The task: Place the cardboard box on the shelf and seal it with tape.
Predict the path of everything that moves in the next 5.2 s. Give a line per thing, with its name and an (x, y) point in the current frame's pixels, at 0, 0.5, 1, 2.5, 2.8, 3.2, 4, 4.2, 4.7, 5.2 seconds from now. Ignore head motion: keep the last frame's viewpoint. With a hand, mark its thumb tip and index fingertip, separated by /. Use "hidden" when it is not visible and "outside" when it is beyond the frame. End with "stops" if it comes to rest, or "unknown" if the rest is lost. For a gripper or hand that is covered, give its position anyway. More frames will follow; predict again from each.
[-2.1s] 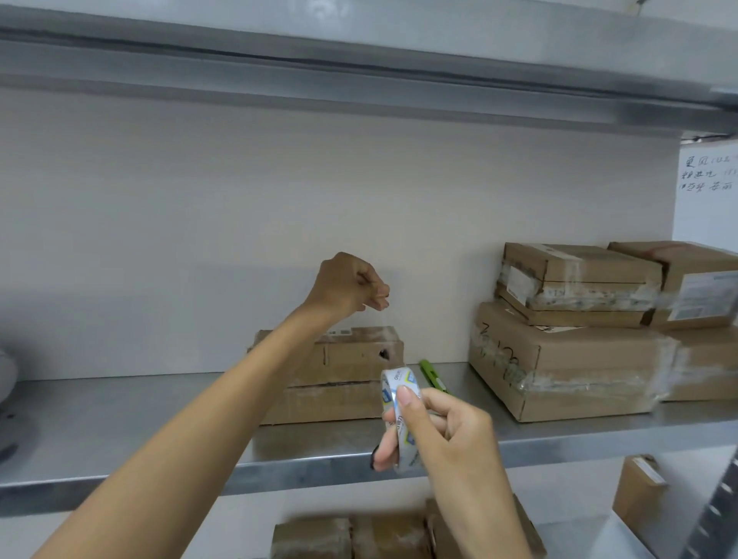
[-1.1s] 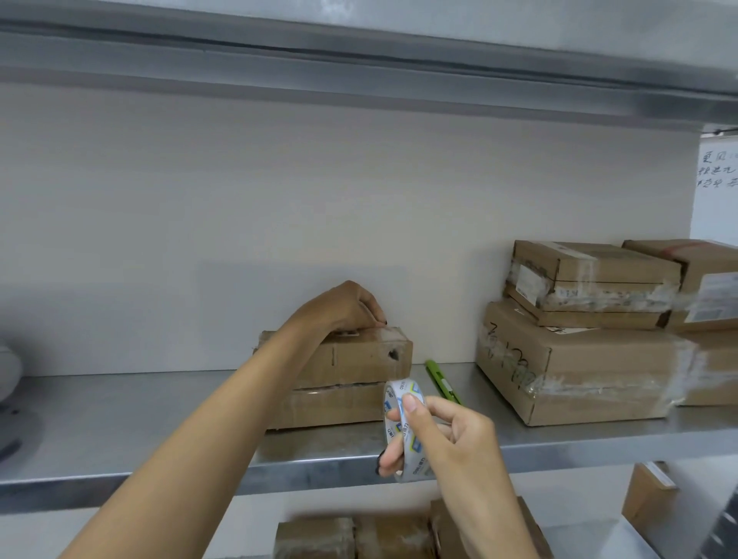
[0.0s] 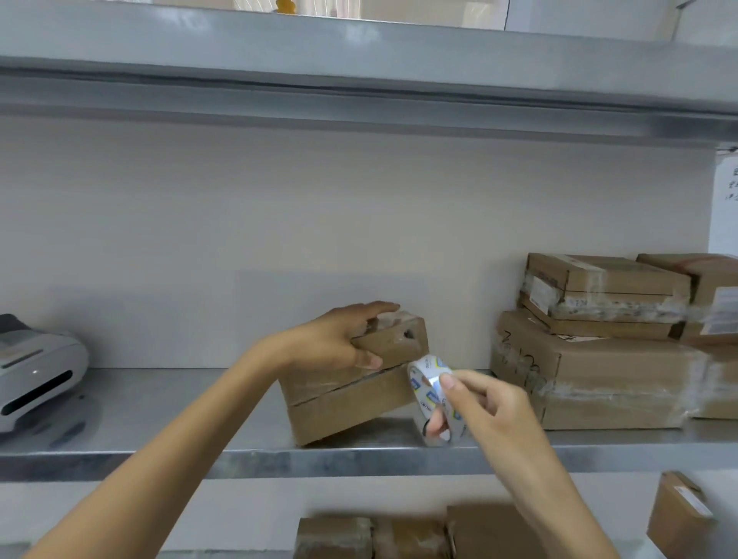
small cardboard box with white shipping label: (353, 378) (358, 429) (347, 428) (352, 438) (353, 438) (347, 441) (342, 429) (338, 426) (342, 425) (346, 432)
roll of clear tape: (436, 399) (424, 348) (426, 347) (412, 384) (410, 384) (419, 376) (359, 313) (388, 313) (435, 366) (419, 384)
left hand: (383, 361)/(401, 305) (371, 369)/(353, 311) (345, 387)/(324, 332) (338, 380)/(299, 356) (356, 382)/(321, 351) (409, 396)/(374, 358) (344, 357)/(353, 343) (341, 360)/(348, 331) (333, 364)/(360, 332) (380, 346)/(388, 329)
right hand: (441, 372)/(424, 393) (413, 302)/(413, 328) (389, 310)/(411, 333) (381, 345)/(405, 361) (381, 347)/(406, 365) (390, 328)/(419, 367) (339, 273)/(363, 310) (361, 272)/(392, 296) (408, 331)/(434, 339) (392, 348)/(418, 358)

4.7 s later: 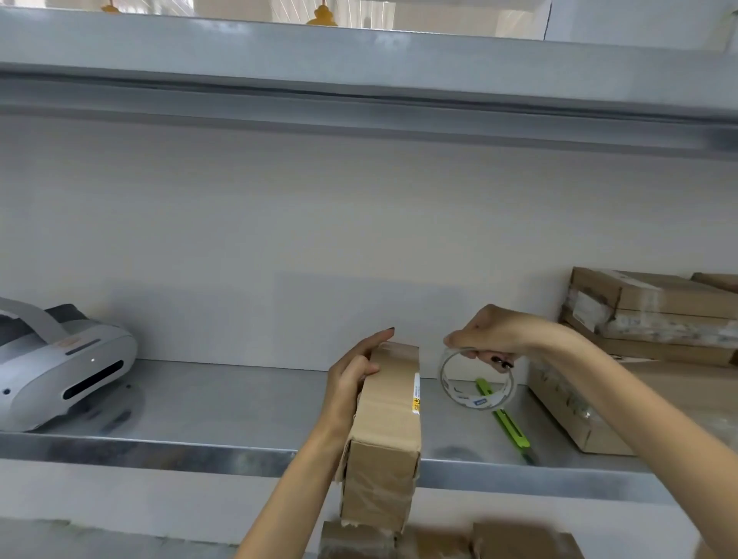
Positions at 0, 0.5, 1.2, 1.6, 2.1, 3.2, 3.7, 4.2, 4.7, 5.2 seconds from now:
small cardboard box with white shipping label: (384, 432) (389, 440) (391, 454) (400, 455) (396, 450) (404, 434) (377, 432) (375, 432) (373, 434) (393, 447)
roll of clear tape: (476, 379) (459, 396) (424, 353) (422, 353) (490, 395) (464, 327) (429, 321) (454, 365) (448, 361) (405, 346)
left hand: (371, 371)/(399, 339) (420, 355)/(427, 338) (377, 396)/(384, 359) (395, 402)/(400, 368) (386, 403)/(393, 361) (422, 357)/(416, 330) (372, 366)/(389, 340) (372, 346)/(399, 316) (412, 369)/(412, 338) (374, 380)/(391, 359)
right hand: (449, 342)/(477, 351) (431, 357)/(458, 370) (430, 315)/(430, 350) (403, 314)/(433, 353) (452, 360)/(487, 374) (482, 291)/(480, 328) (416, 278)/(451, 310) (437, 322)/(475, 340) (439, 310)/(452, 349) (409, 309)/(439, 341)

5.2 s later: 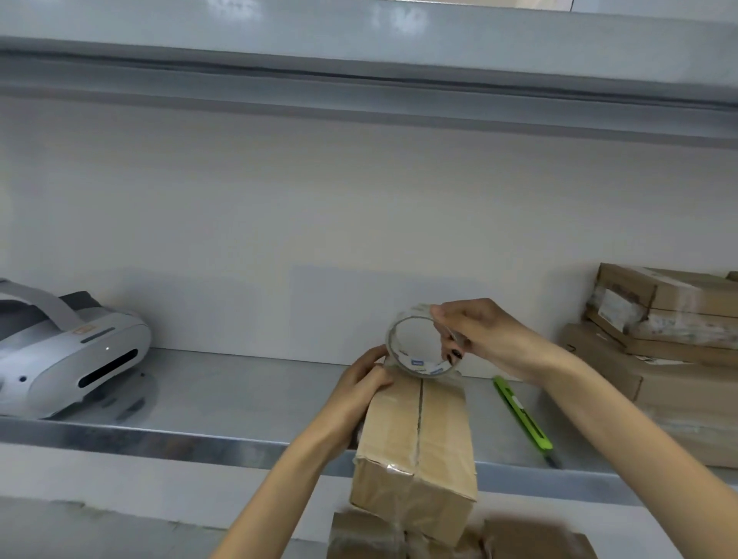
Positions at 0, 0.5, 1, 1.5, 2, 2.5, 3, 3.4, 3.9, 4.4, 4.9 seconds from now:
roll of clear tape: (424, 342) (441, 352) (442, 372) stops
green utility knife: (522, 414) (522, 414) (522, 414) (522, 414) (523, 391) (513, 369) (514, 378) (576, 344) (432, 304) (397, 318) (393, 319)
left hand: (392, 376)/(410, 354) (387, 376)/(404, 347) (375, 376)/(393, 348) (359, 353)/(381, 339) (377, 358)/(395, 356) (377, 359)/(395, 357) (378, 359)/(394, 356) (377, 359)/(395, 357) (378, 359)/(382, 355) (376, 357)/(380, 361) (374, 360)/(376, 363)
right hand: (431, 304)/(463, 338) (449, 346)/(478, 366) (441, 402)/(450, 386) (509, 388)/(523, 381) (542, 392)/(509, 388) (510, 376)/(498, 348) (509, 358)/(515, 320) (535, 321)/(532, 306) (414, 299)/(417, 322) (381, 319)/(396, 340) (376, 321)/(391, 340)

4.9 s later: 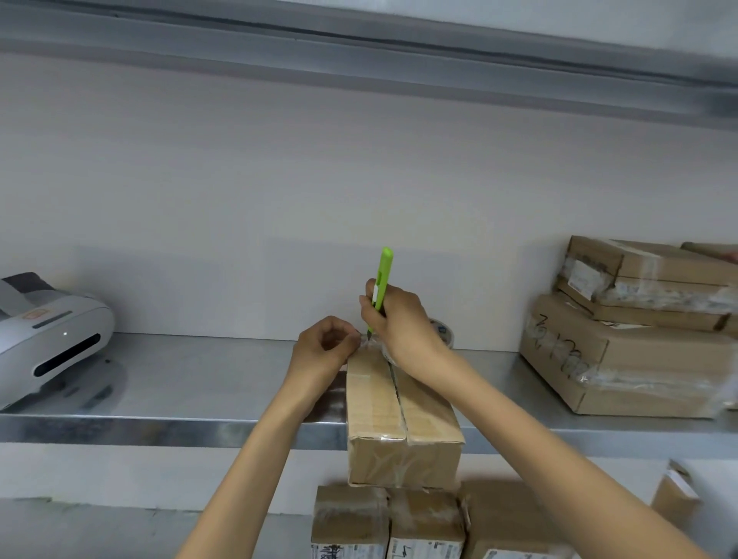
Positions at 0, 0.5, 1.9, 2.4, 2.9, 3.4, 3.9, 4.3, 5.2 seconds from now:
roll of clear tape: (439, 334) (439, 334) (439, 334) (439, 334) (439, 334) (454, 325) (467, 317) (499, 320) (493, 307)
green utility knife: (379, 290) (374, 286) (374, 302) (486, 300) (533, 412) stops
left hand: (357, 335)/(358, 338) (354, 334)/(357, 337) (354, 335)/(356, 338) (356, 335)/(360, 336) (363, 326)/(378, 324) (362, 330)/(382, 329) (396, 317)/(401, 307) (414, 299)/(421, 286) (444, 281)/(444, 286)
right hand: (358, 296)/(374, 314) (355, 296)/(368, 312) (367, 297)/(373, 308) (445, 288)/(445, 287) (498, 361)/(469, 342) (376, 326)/(379, 328) (437, 299)/(431, 298) (458, 304)/(453, 295) (450, 319)/(477, 252)

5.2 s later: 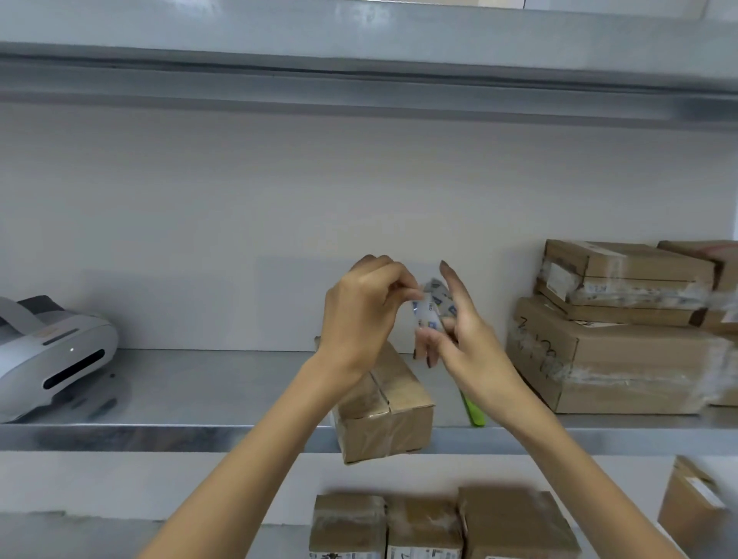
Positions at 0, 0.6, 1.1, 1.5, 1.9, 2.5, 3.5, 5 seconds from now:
small cardboard box with white shipping label: (383, 403) (383, 403) (383, 403) (383, 403) (383, 403) (365, 402) (358, 392) (309, 395)
roll of clear tape: (436, 308) (451, 283) (445, 305) (447, 306) (429, 337) (443, 367) stops
left hand: (411, 288)/(411, 292) (374, 306)/(381, 291) (425, 305)/(423, 291) (415, 295)/(415, 296) (326, 314)/(346, 298) (333, 344)/(346, 335) (347, 325)/(352, 309) (281, 342)/(281, 337)
right hand: (420, 323)/(442, 259) (418, 306)/(418, 300) (425, 302)/(422, 309) (421, 302)/(421, 297) (416, 331)/(416, 336) (329, 355)/(318, 350) (375, 323)/(361, 308) (345, 418)/(369, 382)

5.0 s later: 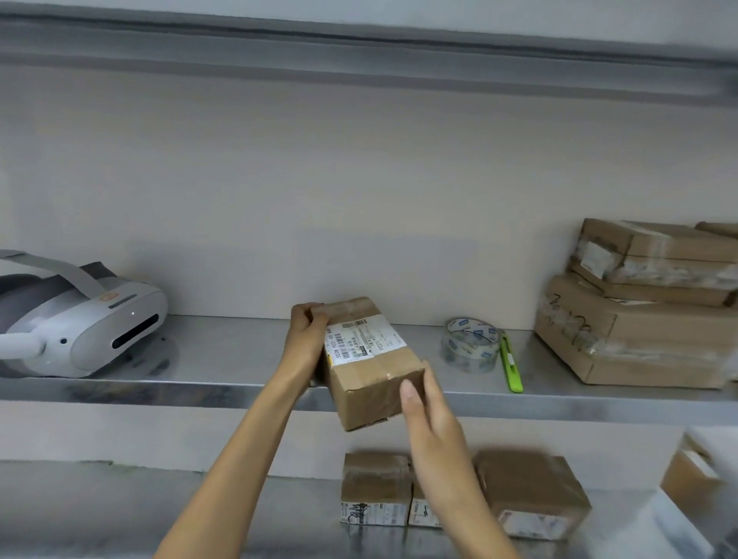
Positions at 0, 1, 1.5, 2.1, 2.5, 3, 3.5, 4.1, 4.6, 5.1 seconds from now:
small cardboard box with white shipping label: (366, 361) (714, 551) (710, 515) (634, 505) (594, 496) (612, 498) (607, 490) (607, 490) (607, 490) hidden
flat cardboard box with worn tape band: (655, 260) (655, 260) (655, 260) (655, 260) (655, 260) (655, 260) (655, 260) (655, 260) (660, 261) (596, 231)
left hand: (325, 312)/(323, 308) (671, 554)/(654, 526) (682, 516)/(674, 511) (636, 521)/(616, 502) (624, 524)/(609, 507) (635, 502)/(630, 497) outside outside (639, 251)/(618, 254) (552, 207)/(553, 220)
right hand: (400, 382)/(416, 351) outside outside (687, 501)/(699, 494) (657, 505)/(661, 490) (679, 483)/(669, 471) outside outside (726, 252)/(704, 244) (676, 212)/(646, 206)

